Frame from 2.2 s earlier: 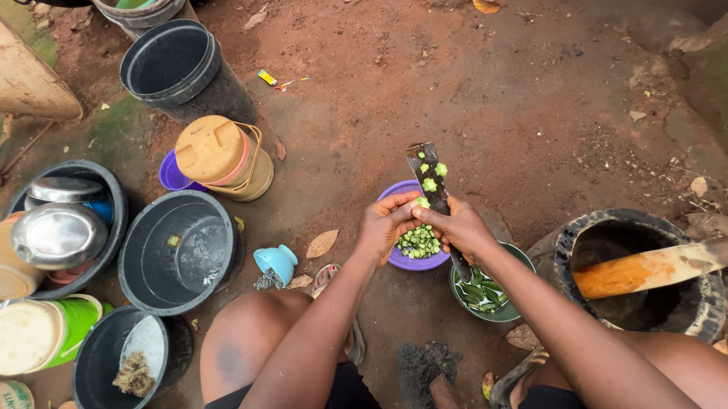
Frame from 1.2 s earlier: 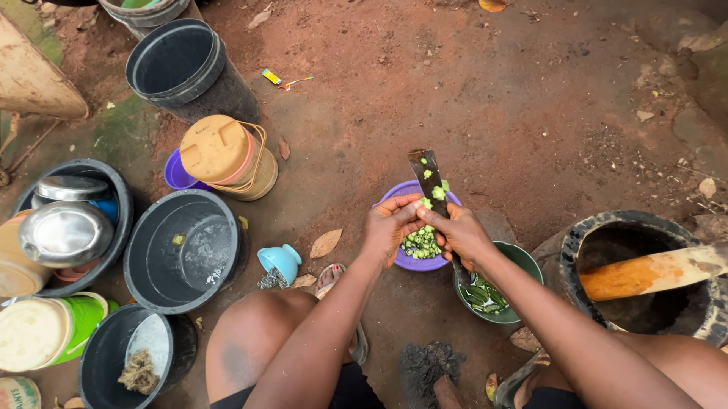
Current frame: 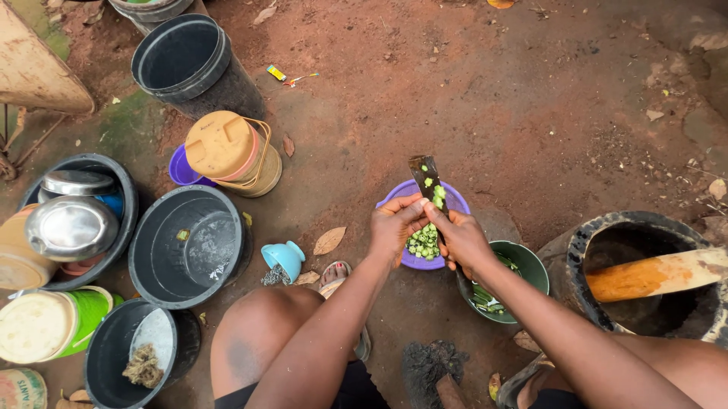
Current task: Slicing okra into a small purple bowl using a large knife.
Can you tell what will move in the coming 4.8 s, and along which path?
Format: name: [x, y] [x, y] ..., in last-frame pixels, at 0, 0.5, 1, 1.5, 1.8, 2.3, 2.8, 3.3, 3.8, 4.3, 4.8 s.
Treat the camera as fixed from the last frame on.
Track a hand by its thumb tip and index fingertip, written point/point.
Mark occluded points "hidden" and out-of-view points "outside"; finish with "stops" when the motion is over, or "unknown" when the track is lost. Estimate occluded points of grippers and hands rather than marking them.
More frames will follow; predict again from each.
large knife: [437, 202] [442, 198] [437, 202] [432, 208] [433, 215] [425, 215] [432, 203] [455, 196] stops
left hand: [418, 203]/[422, 198] [420, 201]/[423, 197] [415, 200]/[418, 198] [396, 223]/[395, 211] [432, 277]/[437, 276] [461, 269]/[456, 267] [452, 259]/[446, 245] [449, 248]/[450, 238] [421, 211]/[430, 194] [434, 211]/[446, 202] [437, 209]/[447, 202]
right hand: [430, 206]/[431, 229] [427, 209]/[428, 216] [427, 201]/[431, 227] [449, 227]/[445, 215] [452, 231]/[445, 223] [448, 237]/[447, 236] [454, 227]/[451, 230] [463, 213]/[460, 208] [442, 216]/[449, 211] [437, 217]/[448, 205] [440, 210]/[446, 215]

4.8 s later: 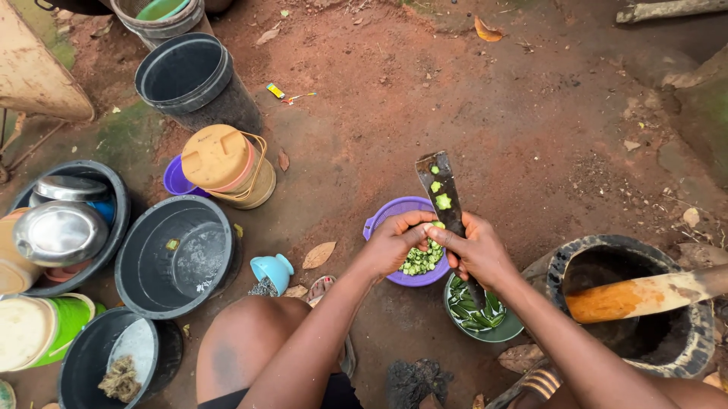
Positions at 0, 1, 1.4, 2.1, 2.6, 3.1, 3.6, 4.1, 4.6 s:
large knife: [449, 214] [449, 214] [467, 190] [449, 213] [439, 221] stops
green okra pod: [433, 227] [412, 217] [453, 245] [434, 224] [428, 223] [427, 225] [417, 222] [425, 223] [416, 222]
left hand: [429, 228]/[439, 222] [405, 209]/[417, 211] [455, 247]/[463, 250] [427, 225]/[436, 221] [421, 224]/[427, 222] [423, 229]/[432, 223] [418, 224]/[419, 216] [419, 225]/[426, 220] [415, 221]/[421, 214]
right hand: [433, 230]/[438, 235] [435, 225]/[446, 231] [459, 202]/[467, 217] [432, 231]/[436, 229] [428, 225]/[430, 243] [427, 233]/[433, 237] [426, 229]/[433, 240] [424, 231]/[430, 232] [425, 224]/[426, 239]

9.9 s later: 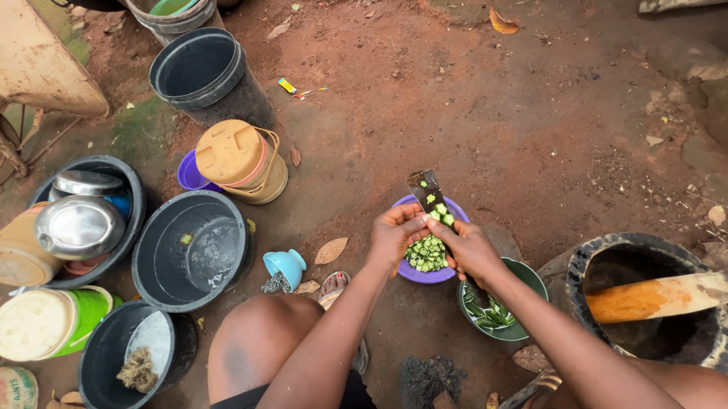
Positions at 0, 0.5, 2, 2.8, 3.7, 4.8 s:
large knife: [441, 217] [450, 215] [449, 212] [445, 217] [444, 237] [466, 214]
left hand: [422, 216]/[423, 208] [425, 219]/[429, 209] [424, 216]/[424, 206] [411, 222]/[408, 218] [489, 299]/[489, 294] [425, 225]/[433, 218]
right hand: [434, 220]/[437, 241] [433, 225]/[438, 231] [436, 220]/[440, 235] [435, 228]/[447, 231] [444, 258]/[462, 247] [448, 237]/[457, 235]

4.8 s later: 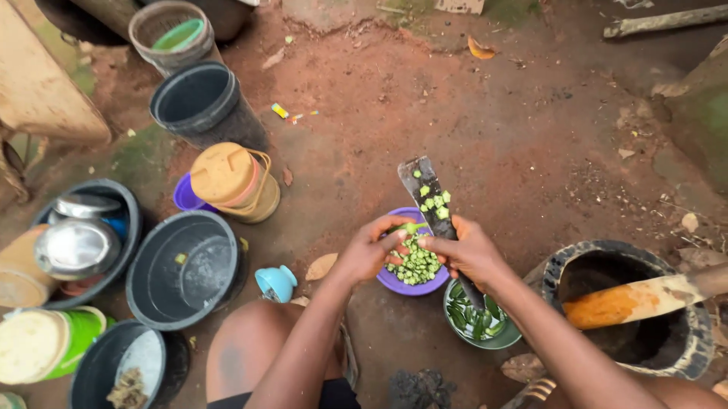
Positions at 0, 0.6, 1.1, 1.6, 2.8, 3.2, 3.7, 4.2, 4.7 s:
green okra pod: [411, 228] [426, 229] [415, 221] [398, 220] [424, 224] [425, 228] [423, 228] [425, 229] [422, 224]
left hand: [403, 232]/[411, 225] [413, 232]/[423, 224] [407, 225]/[409, 214] [391, 213]/[406, 215] [416, 225]/[427, 218] [417, 228]/[428, 224] [416, 229]/[424, 225] [419, 230]/[426, 229] [412, 226]/[420, 220]
right hand: [423, 242]/[432, 240] [413, 231]/[421, 229] [414, 224]/[419, 235] [416, 226]/[428, 234] [426, 231]/[435, 229] [423, 234]/[428, 230] [423, 231]/[429, 243] [423, 233]/[426, 241] [429, 222]/[430, 232]

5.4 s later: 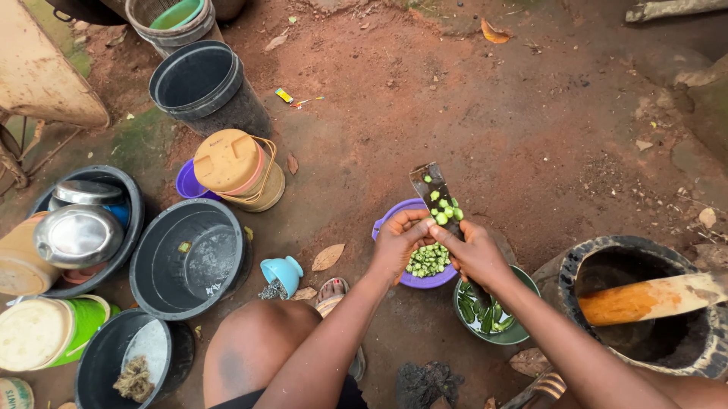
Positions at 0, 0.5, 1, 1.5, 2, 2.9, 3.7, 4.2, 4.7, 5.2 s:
right hand: [437, 229]/[443, 242] [434, 230]/[436, 237] [431, 228]/[448, 237] [431, 228]/[432, 243] [430, 230]/[442, 235] [429, 230]/[439, 239] [429, 228]/[428, 248] [428, 230]/[440, 237] [430, 229]/[432, 249] [428, 230]/[434, 236]

